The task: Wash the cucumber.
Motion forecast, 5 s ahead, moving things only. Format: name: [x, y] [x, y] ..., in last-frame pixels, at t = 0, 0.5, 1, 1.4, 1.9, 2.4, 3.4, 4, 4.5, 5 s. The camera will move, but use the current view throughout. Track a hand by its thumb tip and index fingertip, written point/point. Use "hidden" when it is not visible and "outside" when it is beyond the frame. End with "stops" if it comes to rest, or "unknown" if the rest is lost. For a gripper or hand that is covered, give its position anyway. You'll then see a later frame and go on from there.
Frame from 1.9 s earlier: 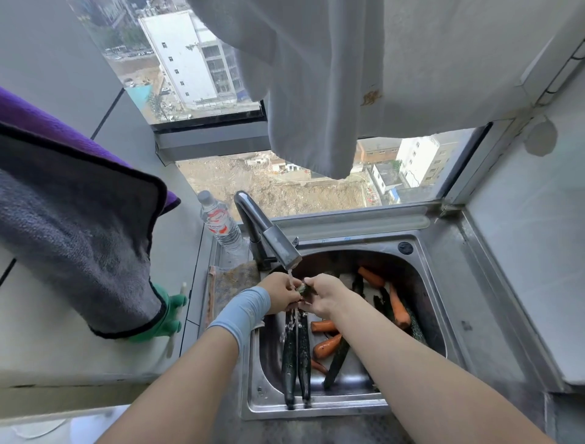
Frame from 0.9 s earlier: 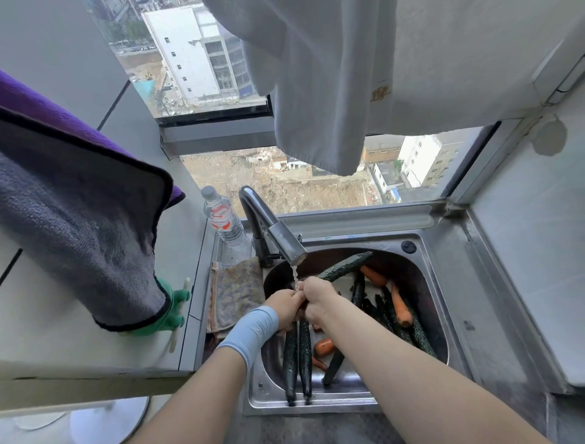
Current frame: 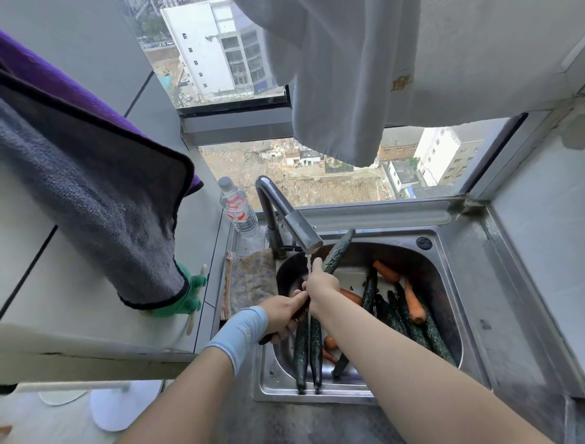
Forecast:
long dark green cucumber: [311, 288] [314, 287] [321, 293] [355, 279] [335, 284] [325, 271] [324, 273] [314, 288] [304, 304] [302, 303]
left hand: [308, 292]/[297, 318] [305, 296]/[295, 315] [306, 310]/[299, 310] [316, 293]/[313, 280] [302, 290]/[294, 273] [316, 273]/[319, 293] [312, 289]/[314, 302] [305, 299]/[302, 315] [303, 290]/[296, 323] [295, 298]/[301, 316]
right hand: [316, 258]/[304, 280] [303, 279]/[306, 278] [330, 274]/[370, 261] [327, 294]/[313, 277] [329, 268]/[328, 268] [307, 271]/[306, 274] [317, 281]/[307, 286] [316, 271]/[307, 285] [324, 265]/[306, 282] [303, 270]/[299, 284]

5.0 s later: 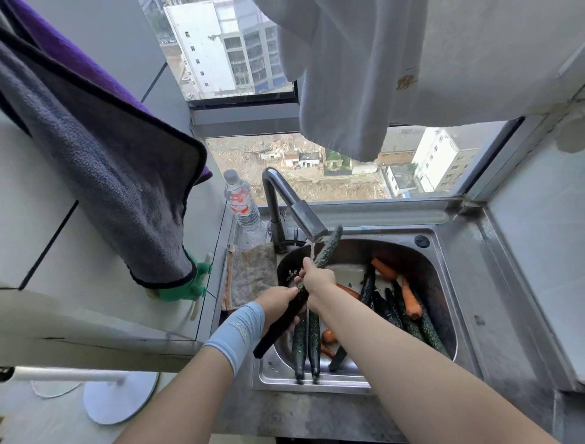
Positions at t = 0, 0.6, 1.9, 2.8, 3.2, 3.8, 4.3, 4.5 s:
long dark green cucumber: [303, 294] [301, 312] [288, 316] [308, 284] [317, 287] [308, 298] [312, 287] [315, 280]
left hand: [297, 288]/[302, 306] [305, 309]/[308, 320] [294, 299]/[288, 324] [314, 270]/[320, 277] [328, 282]/[322, 289] [313, 290]/[311, 294] [321, 269]/[319, 284] [323, 259]/[318, 286]
right hand: [304, 263]/[301, 275] [314, 260]/[313, 276] [313, 252]/[304, 267] [313, 262]/[304, 267] [327, 252]/[316, 268] [305, 277]/[303, 276] [307, 263]/[306, 261] [319, 240]/[311, 258]

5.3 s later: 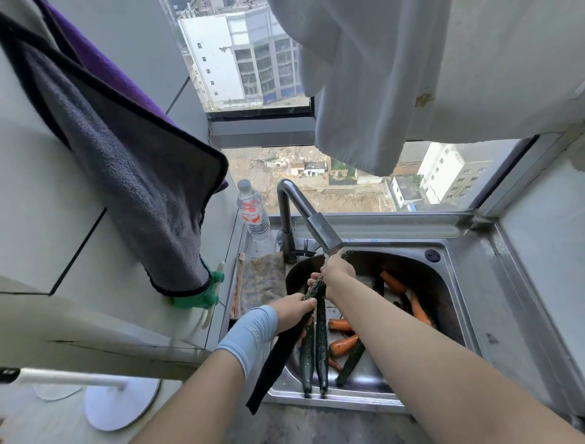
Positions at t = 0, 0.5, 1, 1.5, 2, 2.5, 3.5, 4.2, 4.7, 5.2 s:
long dark green cucumber: [292, 330] [284, 334] [335, 309] [317, 325] [305, 345] [308, 328] stops
long dark green cucumber: [357, 350] [357, 350] [357, 350] [357, 350] [357, 350] [357, 350] [383, 292] [336, 291] [358, 281] [377, 285]
left hand: [316, 299]/[311, 312] [301, 309]/[300, 319] [329, 331]/[331, 339] [327, 336]/[319, 337] [328, 334]/[325, 329] [368, 326]/[360, 319] [359, 334]/[356, 308] [325, 302]/[333, 304] [330, 278]/[333, 275] [330, 283]/[326, 283]
right hand: [338, 249]/[322, 267] [346, 253]/[325, 265] [356, 258]/[344, 278] [307, 316]/[314, 317] [328, 331]/[317, 325] [377, 327]/[377, 317] [358, 314]/[357, 311] [323, 284]/[323, 283] [338, 286]/[326, 279] [338, 291]/[345, 286]

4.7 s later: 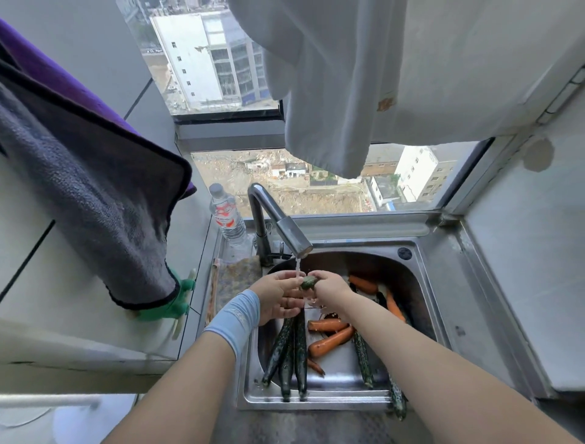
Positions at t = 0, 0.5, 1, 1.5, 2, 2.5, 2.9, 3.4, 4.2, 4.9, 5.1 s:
long dark green cucumber: [315, 287] [325, 292] [329, 292] [334, 306] [310, 297] [324, 286] [321, 299] [310, 286] [334, 284] [303, 294] [303, 295]
left hand: [304, 281]/[308, 277] [304, 285]/[301, 285] [298, 283]/[306, 287] [303, 273]/[305, 267] [285, 291]/[287, 288] [274, 292]/[280, 298] [286, 297]/[288, 308] [291, 313]/[294, 319] [294, 289]/[300, 293] [292, 317]/[293, 323] [291, 306]/[290, 321]
right hand: [313, 288]/[301, 281] [314, 292]/[321, 287] [316, 291]/[323, 287] [306, 284]/[317, 281] [294, 301]/[296, 291] [328, 276]/[327, 273] [321, 303]/[314, 299] [287, 286]/[291, 301] [327, 266]/[334, 262] [289, 288]/[287, 301] [300, 284]/[291, 299]

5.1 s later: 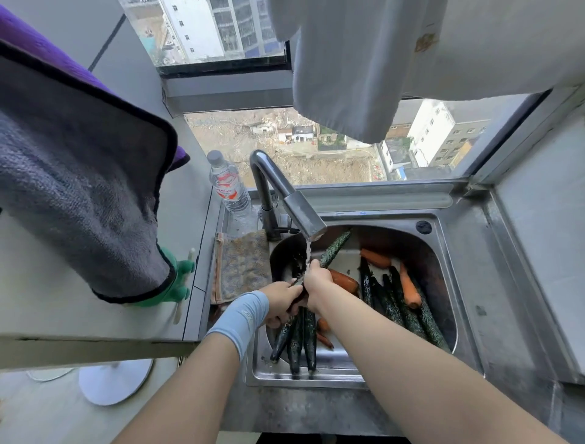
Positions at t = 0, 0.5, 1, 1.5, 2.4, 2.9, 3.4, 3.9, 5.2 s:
long dark green cucumber: [313, 273] [313, 268] [319, 266] [323, 263] [317, 294] [314, 288] [322, 293] [320, 291] [291, 283]
left hand: [300, 286]/[299, 302] [304, 292]/[303, 291] [312, 272]/[323, 281] [316, 265]/[323, 269] [317, 273]/[324, 281] [307, 261]/[311, 266] [311, 260]/[311, 263] [311, 265]/[317, 266] [287, 286]/[292, 297]
right hand: [310, 261]/[300, 276] [306, 266]/[296, 278] [309, 268]/[303, 277] [313, 260]/[308, 271] [314, 293]/[315, 290] [309, 271]/[313, 295] [317, 273]/[320, 297] [320, 270]/[318, 298] [285, 267]/[288, 266]

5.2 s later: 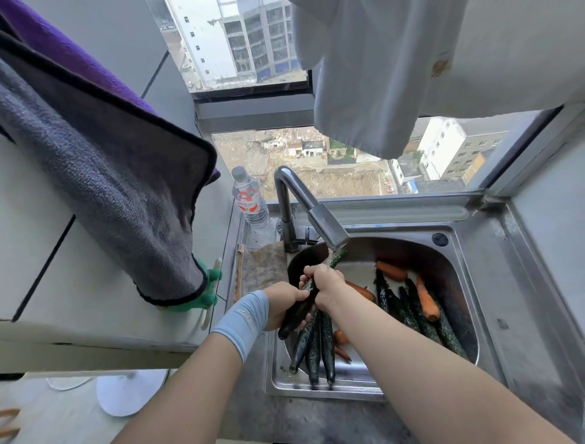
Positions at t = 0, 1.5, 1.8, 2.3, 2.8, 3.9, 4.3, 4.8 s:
long dark green cucumber: [311, 293] [299, 318] [305, 322] [301, 331] [300, 329] [307, 307] [338, 293] [326, 303]
left hand: [307, 295]/[312, 307] [305, 306]/[311, 316] [318, 303]/[321, 312] [319, 316]/[316, 319] [317, 291]/[317, 316] [320, 304]/[310, 287] [329, 288]/[339, 269] [330, 307]/[332, 290]
right hand: [305, 277]/[307, 276] [321, 273]/[314, 278] [349, 261]/[321, 272] [331, 257]/[314, 273] [311, 265]/[307, 283] [323, 265]/[326, 263] [334, 260]/[333, 266] [328, 280]/[333, 272]

